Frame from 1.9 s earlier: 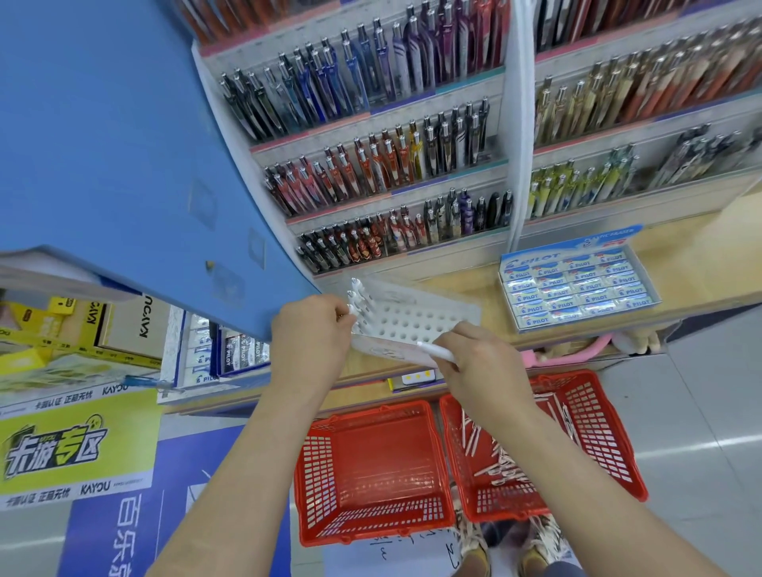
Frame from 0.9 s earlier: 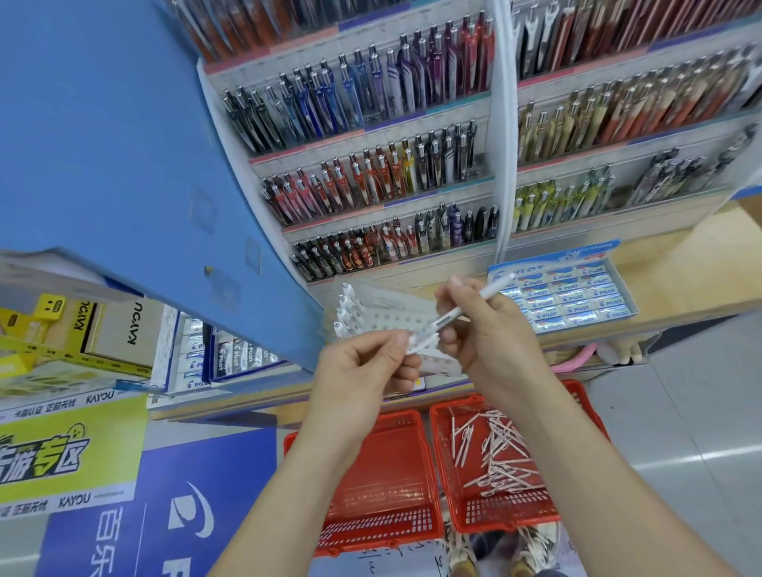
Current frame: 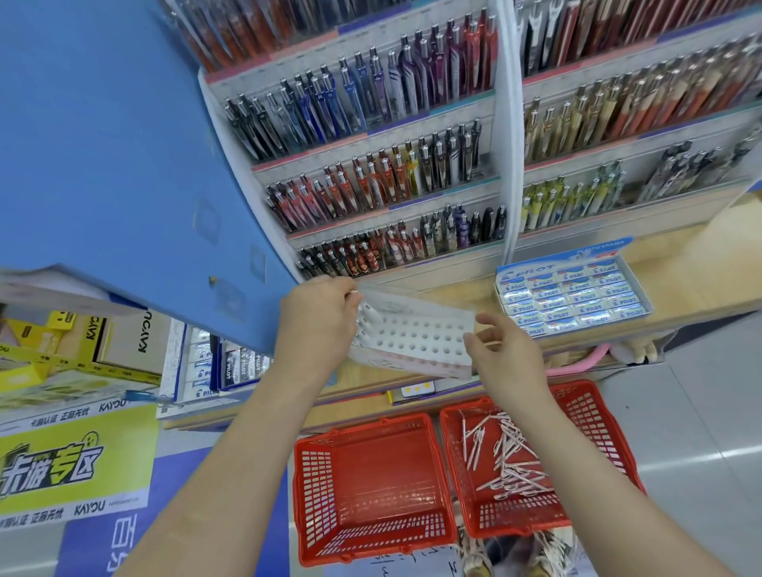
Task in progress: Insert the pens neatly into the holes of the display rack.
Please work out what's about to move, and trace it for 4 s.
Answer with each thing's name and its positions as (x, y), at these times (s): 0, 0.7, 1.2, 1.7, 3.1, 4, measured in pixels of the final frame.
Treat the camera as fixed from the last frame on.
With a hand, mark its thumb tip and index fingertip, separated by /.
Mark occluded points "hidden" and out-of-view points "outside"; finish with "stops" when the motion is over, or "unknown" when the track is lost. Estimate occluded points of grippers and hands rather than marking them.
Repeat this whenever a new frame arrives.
bunch of white pens: hidden hidden hidden hidden (537, 456) (627, 463)
white pen: hidden hidden hidden hidden (498, 447) (584, 459)
left hand: (357, 285)/(356, 289) (370, 290)/(365, 287) (362, 291)/(362, 279) (457, 443)/(485, 439) (504, 451)/(496, 454) (604, 457)/(614, 478)
right hand: (466, 332)/(474, 317) (467, 327)/(472, 317) (476, 311)/(473, 307) (650, 443)/(633, 435) (544, 457)/(542, 450) (645, 438)/(628, 443)

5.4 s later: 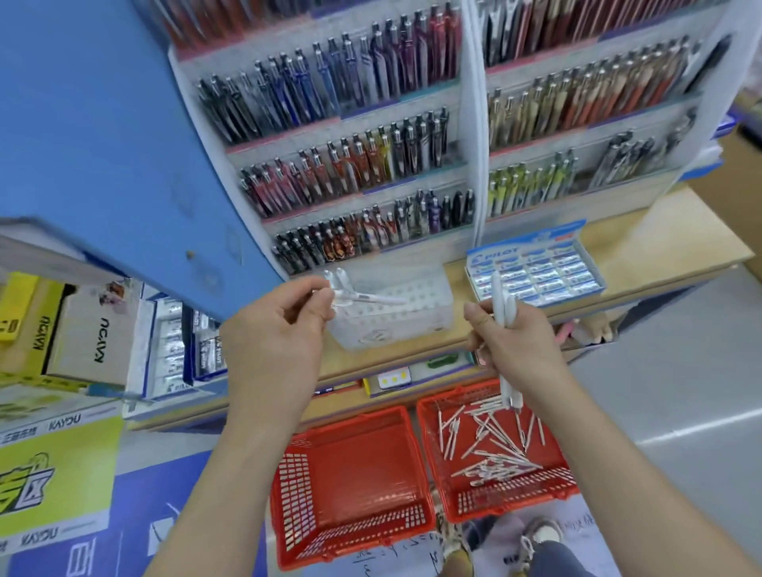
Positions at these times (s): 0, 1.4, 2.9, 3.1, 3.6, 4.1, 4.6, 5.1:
translucent perforated pen display rack: (391, 309) (403, 302) stops
bunch of white pens: (505, 333) (478, 283) (485, 308) (486, 305) (485, 310) (486, 309) (488, 317) (487, 296)
white pen: (366, 297) (355, 285) hidden hidden hidden hidden hidden hidden
white pen: hidden hidden (390, 258) (346, 278) (352, 287) (353, 286) (353, 289) hidden
left hand: (327, 287)/(336, 280) (355, 279)/(351, 280) (332, 260)/(337, 244) (317, 261)/(323, 258) (342, 276)/(342, 286) (342, 273)/(342, 277) (350, 291)/(348, 296) (455, 306)/(474, 312)
right hand: (469, 302)/(470, 321) (462, 298)/(467, 303) (454, 253)/(454, 260) (467, 274)/(454, 267) (459, 283)/(457, 302) (459, 282)/(451, 298) (477, 265)/(454, 282) (486, 227)/(448, 252)

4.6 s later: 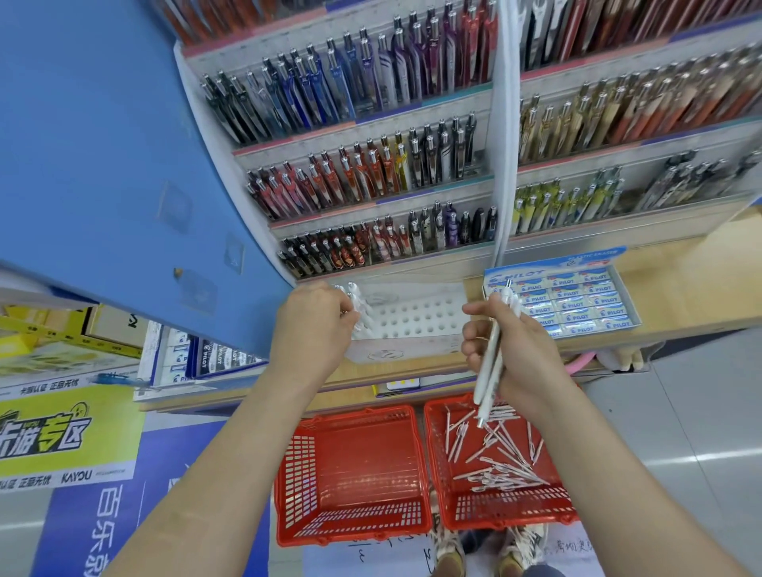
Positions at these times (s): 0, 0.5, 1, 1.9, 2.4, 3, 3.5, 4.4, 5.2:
translucent perforated pen display rack: (406, 321) (406, 321) (406, 321) (398, 334) (400, 334) (402, 331) (402, 331) (402, 334) (406, 323)
bunch of white pens: (494, 353) (492, 338) hidden hidden hidden hidden hidden hidden hidden
white pen: hidden (473, 334) (400, 302) (343, 322) (349, 323) (348, 316) hidden hidden hidden
white pen: hidden hidden (490, 339) (484, 342) (483, 345) (512, 365) (485, 333) (355, 304) (369, 305)
left hand: (351, 308)/(349, 312) (454, 348)/(474, 356) (377, 287)/(394, 293) (329, 318)/(330, 315) (342, 320)/(340, 323) (352, 316)/(342, 317) (428, 330)/(442, 347) (349, 290)/(350, 284) (364, 279)/(365, 280)
right hand: (489, 294)/(461, 310) (499, 261)/(454, 284) (420, 339)/(415, 327) (435, 359)/(467, 354) (447, 353)/(464, 352) (483, 328)/(481, 352) (495, 285)/(487, 312) (449, 336)/(462, 321) (465, 315)/(463, 295)

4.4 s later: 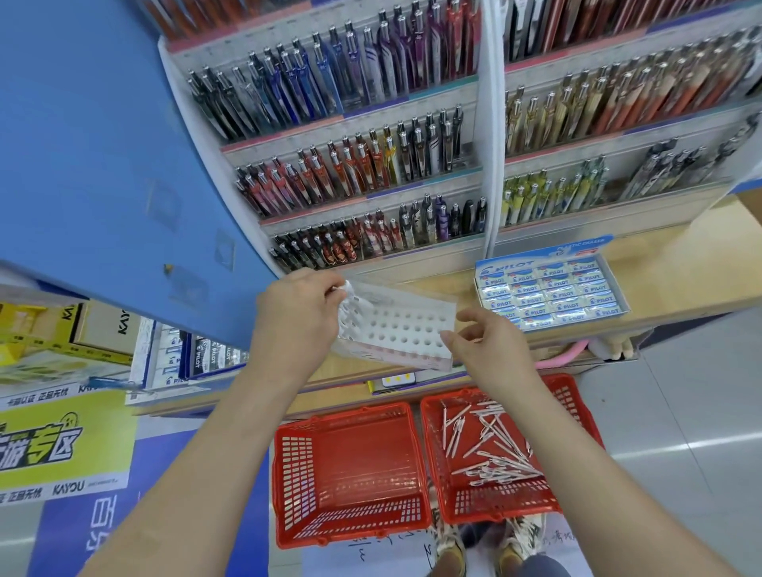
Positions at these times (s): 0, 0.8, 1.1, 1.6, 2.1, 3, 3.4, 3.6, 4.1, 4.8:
bunch of white pens: hidden hidden hidden hidden hidden (518, 452) (551, 449) (589, 451) (703, 426) (536, 354)
white pen: hidden hidden hidden hidden hidden (481, 428) (534, 436) (571, 437) (631, 402) (426, 346)
left hand: (342, 284)/(343, 278) (357, 273)/(358, 274) (359, 275)/(351, 261) (472, 419)/(449, 436) (482, 467)/(480, 456) (484, 440)/(485, 440) (532, 453)/(541, 449) (570, 449)/(586, 446) (583, 418)/(612, 408) (381, 346)/(386, 336)
right hand: (443, 327)/(455, 312) (458, 306)/(456, 287) (457, 295)/(459, 282) (637, 419)/(625, 413) (541, 462)/(540, 450) (515, 451)/(512, 454) (533, 440)/(535, 457) (567, 442)/(573, 461) (657, 395)/(666, 407) (487, 335)/(491, 347)

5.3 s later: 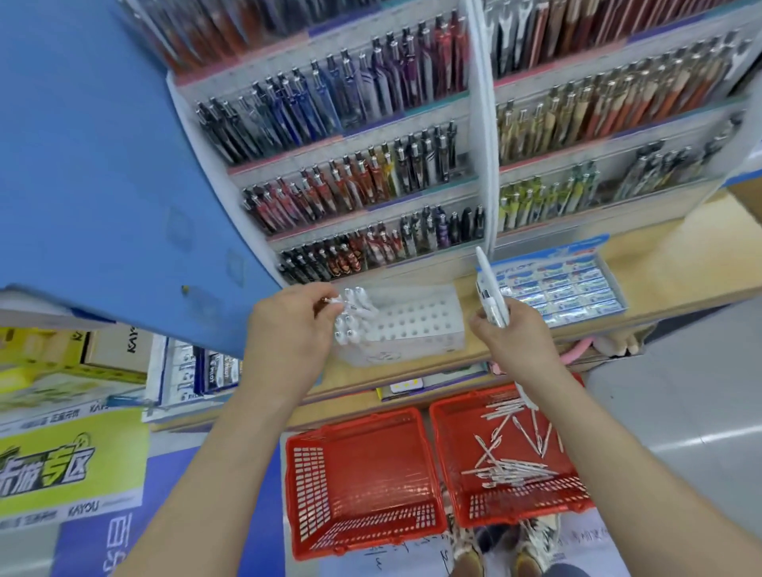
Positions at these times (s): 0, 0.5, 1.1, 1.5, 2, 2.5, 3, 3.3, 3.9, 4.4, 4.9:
bunch of white pens: (497, 309) (482, 300) (486, 292) (479, 328) (484, 307) (490, 293) (474, 301) (474, 301) (479, 289) (491, 346) (467, 319)
white pen: (349, 305) (364, 303) (366, 301) hidden hidden hidden hidden hidden hidden hidden hidden
white pen: hidden hidden hidden (454, 310) (409, 314) (354, 309) (357, 312) (361, 311) (363, 312) hidden hidden
white pen: hidden hidden hidden hidden hidden hidden hidden hidden hidden (397, 277) (420, 307)
left hand: (340, 299)/(340, 294) (355, 296)/(355, 301) (367, 297)/(359, 291) (455, 291)/(454, 311) (373, 292)/(378, 285) (341, 297)/(346, 301) (347, 300)/(349, 303) (354, 303)/(356, 307) (367, 306)/(360, 304) (361, 250)/(368, 257) (382, 312)/(389, 313)
right hand: (472, 312)/(480, 322) (458, 315)/(467, 327) (470, 308)/(472, 328) (440, 319)/(432, 333) (441, 329)/(449, 331) (466, 306)/(468, 309) (456, 315)/(463, 310) (455, 316)/(463, 315) (464, 295)/(468, 318) (435, 335)/(425, 334) (421, 296)/(399, 305)

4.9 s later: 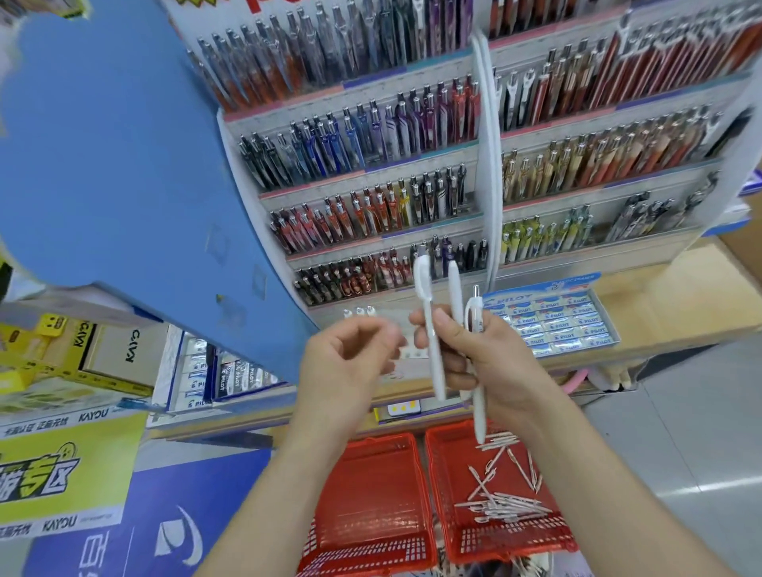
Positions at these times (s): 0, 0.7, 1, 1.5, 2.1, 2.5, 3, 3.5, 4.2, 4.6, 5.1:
translucent perforated pen display rack: (405, 351) (405, 351) (408, 344) (417, 356) stops
bunch of white pens: (472, 339) (483, 321) (480, 331) (486, 359) (484, 354) (483, 348) (513, 357) (514, 376) (494, 381) (490, 378) (481, 361)
white pen: (430, 326) (383, 347) (371, 333) (385, 328) (391, 326) (390, 322) hidden hidden hidden hidden hidden
white pen: hidden hidden hidden hidden hidden hidden (510, 332) (454, 332) (381, 324) stops
left hand: (395, 328)/(401, 329) (335, 322)/(344, 324) (340, 317)/(348, 320) (381, 312)/(377, 316) (389, 309)/(386, 311) (394, 303)/(384, 305) (458, 350)/(471, 374) (413, 346)/(418, 342) (375, 311)/(372, 315) (381, 306)/(375, 311) (389, 310)/(382, 314)
right hand: (431, 316)/(411, 324) (455, 328)/(457, 335) (458, 338)/(464, 349) (456, 364)/(464, 368) (455, 359)/(464, 361) (454, 352)/(461, 355) (515, 297)/(499, 304) (493, 308)/(488, 323) (492, 349)/(479, 341) (467, 360)/(464, 347) (454, 361)/(462, 348)

